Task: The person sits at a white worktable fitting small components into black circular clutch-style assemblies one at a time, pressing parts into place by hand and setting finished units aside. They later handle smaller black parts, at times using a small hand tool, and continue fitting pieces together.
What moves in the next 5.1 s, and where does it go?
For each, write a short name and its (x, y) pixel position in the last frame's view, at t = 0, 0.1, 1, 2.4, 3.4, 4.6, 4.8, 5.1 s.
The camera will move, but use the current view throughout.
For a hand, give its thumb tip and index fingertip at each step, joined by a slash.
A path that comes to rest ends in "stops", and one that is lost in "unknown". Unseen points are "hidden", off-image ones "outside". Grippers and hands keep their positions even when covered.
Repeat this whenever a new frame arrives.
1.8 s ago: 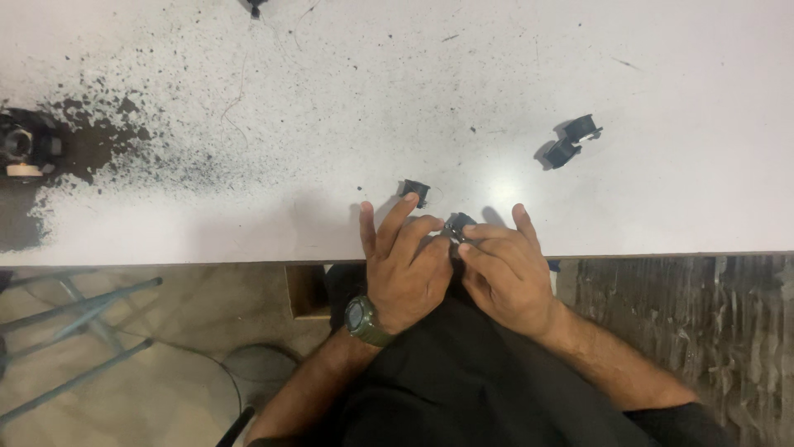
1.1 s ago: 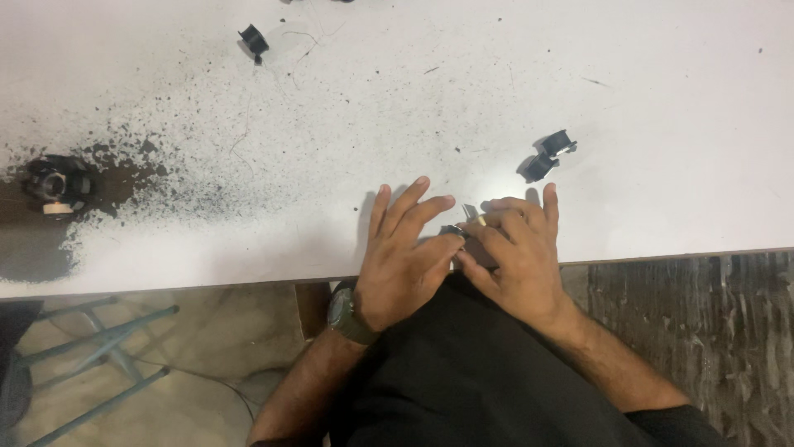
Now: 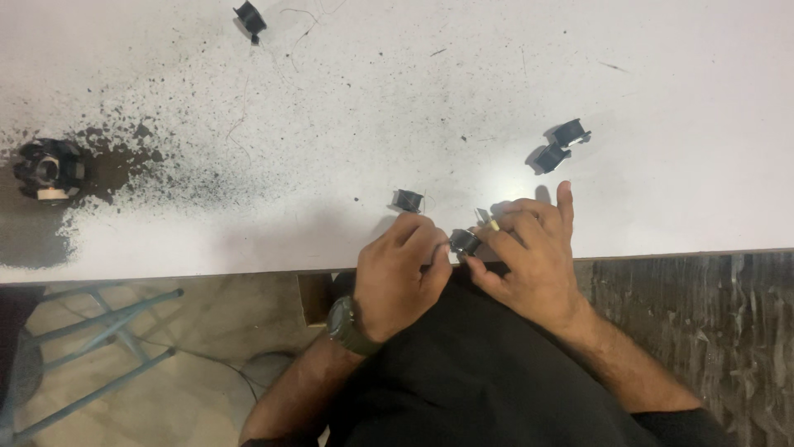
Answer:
small craft knife with pale taped handle: (490, 222) (492, 225) (530, 228) hidden (479, 270) (480, 256) (499, 209) (482, 213)
small black coil bobbin: (463, 242) (463, 243) (500, 199) (527, 164) stops
small black coil bobbin: (407, 201) (407, 201) (407, 201) (455, 233) (454, 233) (456, 233) (450, 230) (455, 234)
left hand: (443, 248)/(439, 243) (442, 254)/(436, 249) (443, 247)/(451, 228) (445, 251)/(445, 242) (443, 249)/(442, 247) (434, 246)/(428, 236) (443, 250)/(436, 223) (438, 243)/(435, 237)
right hand: (470, 258)/(477, 233) (470, 259)/(476, 234) (519, 223)/(523, 211) (487, 255)/(483, 247) (468, 263)/(470, 256) (479, 267)/(468, 264) (481, 253)/(483, 222) (458, 252)/(466, 218)

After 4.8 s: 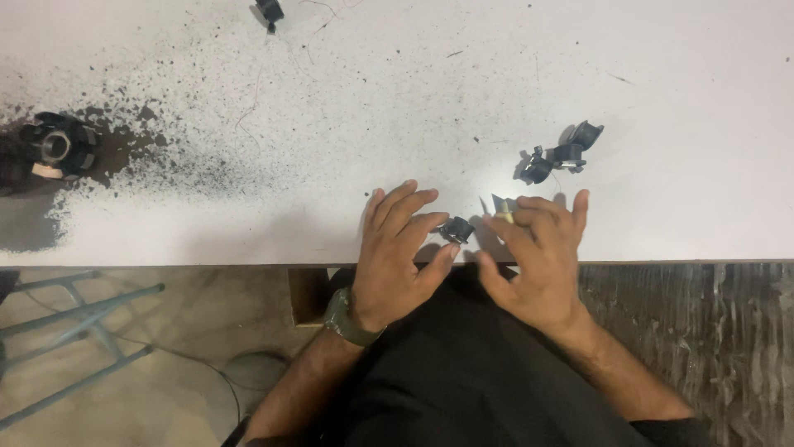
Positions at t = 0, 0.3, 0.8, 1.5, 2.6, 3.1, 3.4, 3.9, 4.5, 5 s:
small craft knife with pale taped handle: (504, 212) (487, 216) (483, 220) (492, 278) (603, 85) (495, 226) (475, 204) (474, 199) (481, 265) (481, 269)
small black coil bobbin: (457, 230) (461, 235) (464, 241) (470, 243) (641, 41) stops
small black coil bobbin: (269, 11) (269, 11) (269, 11) (269, 11) hidden (399, 183) (440, 217) (458, 218) (460, 228) (463, 228)
left hand: (448, 250)/(442, 223) (443, 243)/(440, 237) (450, 244)/(445, 235) (457, 256)/(452, 251) outside (408, 200)/(399, 199) (441, 244)/(433, 226) (437, 238)/(440, 218) (443, 247)/(441, 243) (451, 250)/(452, 246)
right hand: (484, 255)/(488, 224) (461, 253)/(471, 220) (463, 259)/(467, 229) (481, 273)/(483, 263) (592, 88)/(603, 73) (479, 230)/(484, 215) (471, 242)/(468, 215) (452, 242)/(460, 204) (471, 263)/(480, 254) (471, 260)/(473, 252)

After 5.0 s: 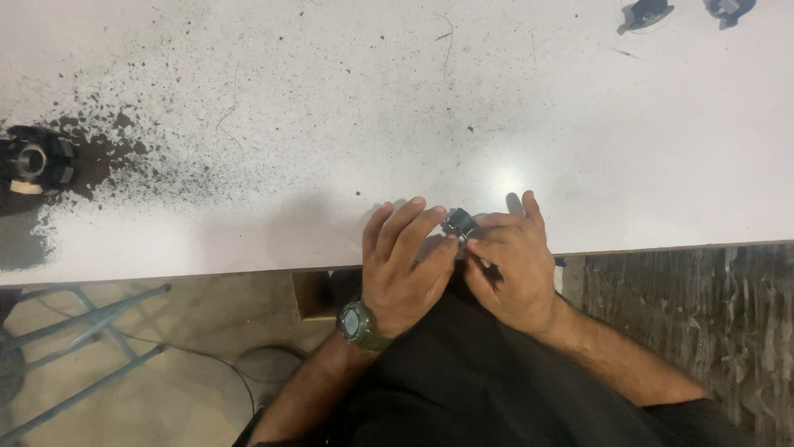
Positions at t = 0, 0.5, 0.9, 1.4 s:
small craft knife with pale taped handle: (481, 261) (467, 259) (473, 233) (480, 201)
left hand: (449, 244)/(449, 240) (440, 243)/(439, 239) (439, 243)/(438, 237) (431, 232)/(427, 223)
right hand: (470, 252)/(472, 245) (465, 263)/(468, 265) (470, 249)/(465, 248) (461, 243)/(465, 212)

